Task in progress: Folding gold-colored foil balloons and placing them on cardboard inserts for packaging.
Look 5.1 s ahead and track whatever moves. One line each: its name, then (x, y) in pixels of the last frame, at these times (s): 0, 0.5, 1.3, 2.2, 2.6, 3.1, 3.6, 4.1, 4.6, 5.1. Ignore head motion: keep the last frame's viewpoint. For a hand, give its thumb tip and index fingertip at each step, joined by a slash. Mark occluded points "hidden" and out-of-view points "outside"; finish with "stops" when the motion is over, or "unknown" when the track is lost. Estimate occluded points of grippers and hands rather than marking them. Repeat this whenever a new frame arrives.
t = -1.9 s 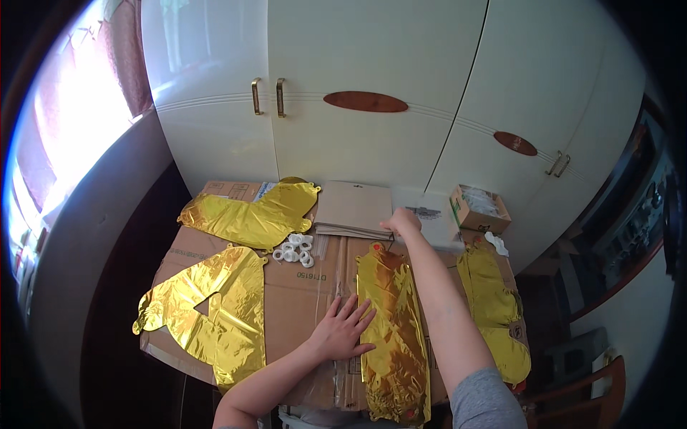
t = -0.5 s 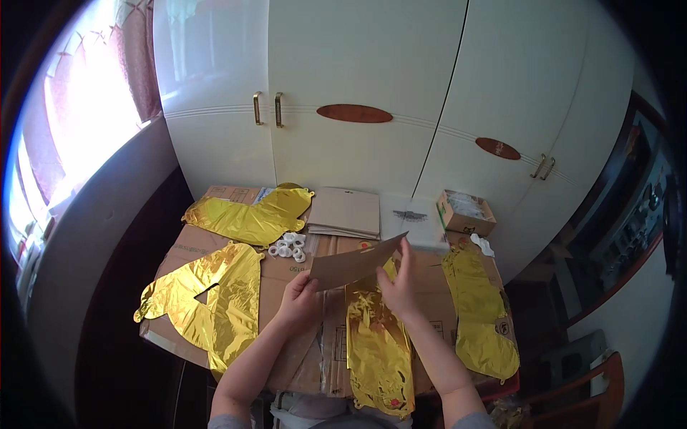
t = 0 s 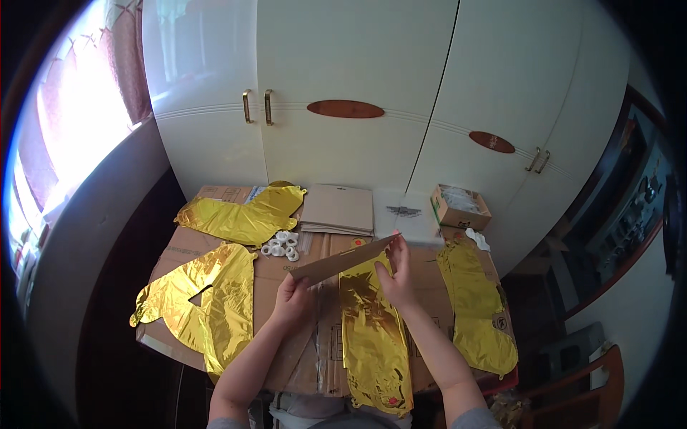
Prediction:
cardboard insert with hang slot: (343, 261) (358, 267) (360, 269) (361, 270) (343, 263) (360, 214) (359, 194) (367, 289) (364, 300) (365, 302)
cardboard insert with hang slot: hidden (353, 257) (354, 260) (355, 261) (354, 220) (352, 212) (350, 206) (343, 206) stops
left hand: (306, 279)/(312, 270) (317, 289)/(324, 281) (315, 293)/(327, 284) (317, 292)/(327, 283) (299, 276)/(302, 262) (294, 268)/(296, 257) (307, 274)/(312, 267) (335, 298)/(314, 262) (331, 304)/(320, 272) (341, 319)/(334, 286)
right hand: (377, 263)/(397, 232) (387, 260)/(393, 232) (387, 253)/(394, 225) (400, 249)/(403, 223) (375, 266)/(375, 248) (391, 219)/(389, 216) (380, 194)/(384, 194) (406, 293)/(410, 276) (398, 306)/(401, 290) (387, 317)/(402, 291)

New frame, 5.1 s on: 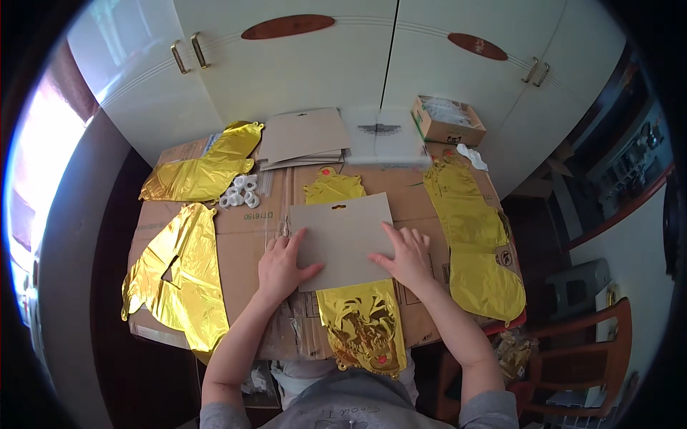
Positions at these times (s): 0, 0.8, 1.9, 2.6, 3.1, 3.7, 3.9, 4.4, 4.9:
long folded gold foil balloon: (356, 298) (356, 298) (355, 299) (349, 242) (345, 240) (346, 242) (343, 243) stops
cardboard insert with hang slot: (342, 241) (342, 242) (346, 243) (307, 250) stops
left hand: (316, 266)/(302, 228) (335, 277)/(350, 269) (337, 279)/(358, 272) (340, 264)/(352, 245) (331, 261)/(346, 250) (294, 263)/(296, 245) (369, 337)/(374, 307) (377, 324)/(381, 281) (377, 323)/(383, 279)
right hand: (370, 256)/(384, 224) (368, 264)/(385, 222) (396, 344)/(384, 340) (365, 224)/(366, 224) (357, 229)/(359, 207) (359, 217)/(362, 206) (356, 217)/(357, 205) (358, 216)/(360, 204) (359, 218)/(365, 208)

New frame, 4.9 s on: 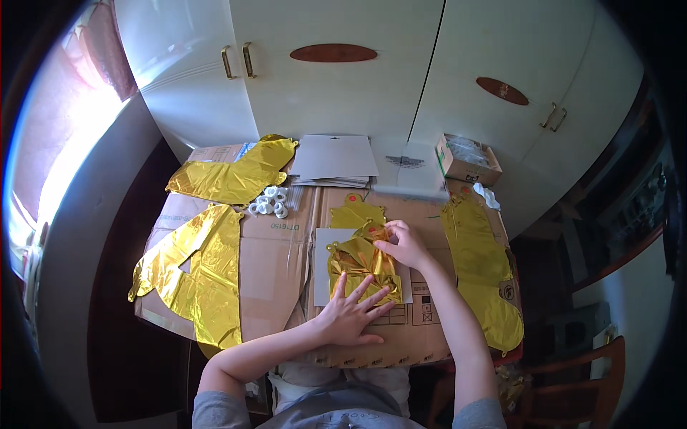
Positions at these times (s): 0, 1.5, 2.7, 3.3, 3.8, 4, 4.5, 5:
long folded gold foil balloon: (362, 257) (362, 258) (362, 285) (362, 279) (359, 281) stops
cardboard insert with hang slot: (323, 265) (323, 265) (324, 289) (463, 266) (459, 272) stops
left hand: (383, 340)/(394, 300) (383, 341)/(388, 294) (383, 365)/(388, 321) (381, 369)/(383, 326) (383, 368)/(385, 325) (385, 368)/(387, 324) (379, 368)/(380, 325) (373, 370)/(368, 320)
right hand: (377, 242)/(384, 233) (381, 263)/(386, 217) (383, 244)/(392, 239) (494, 228)/(497, 231) (412, 296)/(407, 289) (404, 302)/(397, 294) (400, 316)/(393, 306) (392, 335)/(387, 330)

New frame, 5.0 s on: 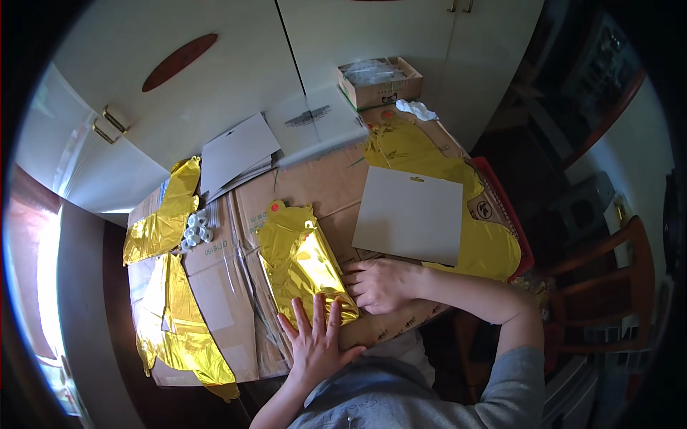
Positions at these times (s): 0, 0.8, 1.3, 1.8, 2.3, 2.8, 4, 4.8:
right hand: (366, 308)/(360, 304) (366, 306)/(363, 299) (358, 298)/(352, 292) (346, 280)/(334, 260) (332, 241)/(323, 226) (351, 309)/(334, 290) (330, 244)/(319, 223) (332, 243)/(321, 223)

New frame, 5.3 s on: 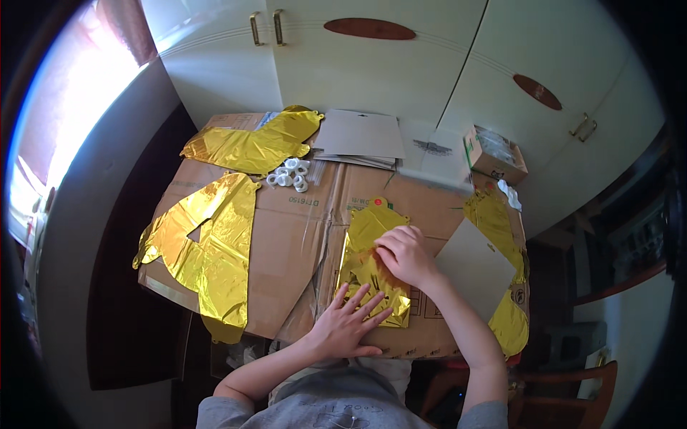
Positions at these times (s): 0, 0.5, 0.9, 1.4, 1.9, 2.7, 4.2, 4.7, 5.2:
right hand: (379, 251)/(379, 243) (351, 245)/(356, 244) (349, 244)/(353, 244) (345, 243)/(351, 243) (344, 278)/(349, 240) (343, 230)/(354, 215) (390, 332)/(388, 312) stops

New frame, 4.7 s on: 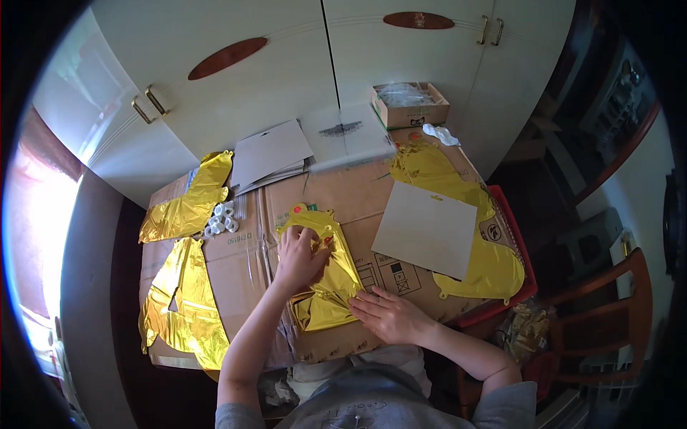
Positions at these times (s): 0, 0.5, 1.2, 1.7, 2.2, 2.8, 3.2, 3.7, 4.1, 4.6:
long folded gold foil balloon: (321, 272) (320, 268) (320, 266) (324, 254) (316, 262) (324, 273) (325, 268) (326, 269) (329, 276) (328, 275)
left hand: (324, 250)/(314, 237) (352, 358)/(335, 311) (350, 350)/(329, 307) (326, 313)/(305, 275) (297, 293)/(296, 272) (320, 316)/(327, 301) (361, 317)/(371, 286) (352, 305)/(361, 280) (324, 261)/(313, 251) (328, 263)/(314, 256)
right hand: (367, 324)/(354, 308) (369, 321)/(356, 309) (366, 298)/(373, 275) (356, 276)/(357, 273) (362, 283)/(357, 280) (382, 322)/(374, 310) (366, 339)/(363, 321) stops

